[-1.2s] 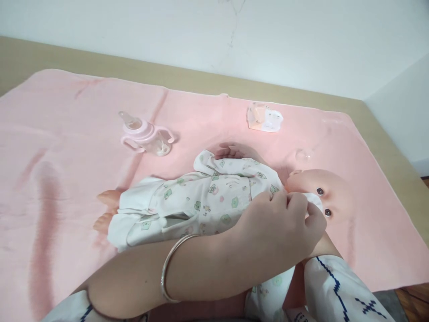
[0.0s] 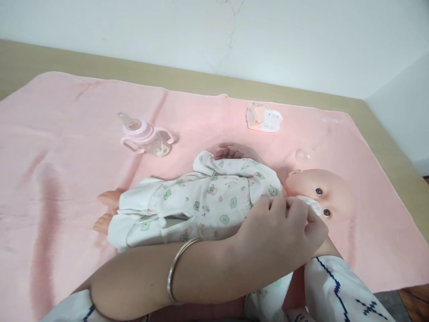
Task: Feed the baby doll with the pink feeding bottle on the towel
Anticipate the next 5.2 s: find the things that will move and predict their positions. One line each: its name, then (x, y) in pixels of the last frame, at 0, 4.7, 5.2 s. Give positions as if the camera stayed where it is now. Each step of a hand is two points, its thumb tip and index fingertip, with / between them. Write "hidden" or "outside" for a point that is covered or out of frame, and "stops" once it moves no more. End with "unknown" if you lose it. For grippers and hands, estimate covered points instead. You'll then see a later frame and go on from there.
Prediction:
baby doll in white onesie: (225, 203) (233, 212) (233, 212)
small folded white tissue: (311, 205) (180, 156) (180, 156)
left hand: (291, 215)/(305, 214) (226, 246)/(243, 219) (184, 247)/(204, 234)
right hand: (292, 192)/(293, 203) (319, 194)/(312, 188) unknown

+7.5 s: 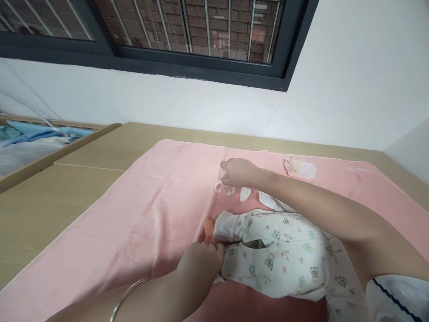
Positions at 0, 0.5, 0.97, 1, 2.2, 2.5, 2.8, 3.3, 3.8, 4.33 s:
pink feeding bottle: (227, 185) (227, 186) (228, 184) (228, 184) (296, 179) (317, 186) (317, 189) (318, 185) stops
clear plastic bottle cap: (224, 171) (224, 170) (223, 170) (223, 170) hidden hidden hidden (343, 167) (343, 197) (352, 197)
left hand: (204, 270)/(216, 256) (206, 235)/(212, 232) (208, 235)/(210, 240) (207, 236)/(210, 241) (204, 235)/(203, 242) (234, 228)/(230, 232) (300, 300)/(305, 302) (310, 299)/(313, 308) (301, 276)/(316, 287) (310, 260)/(319, 249)
right hand: (226, 178)/(225, 173) (226, 177)/(224, 174) (225, 177)/(224, 174) (225, 177)/(224, 174) (304, 179)/(299, 169) (330, 187)/(322, 178) (331, 192)/(323, 182) (335, 174)/(337, 166) (342, 201)/(340, 192) (374, 234)/(358, 229)

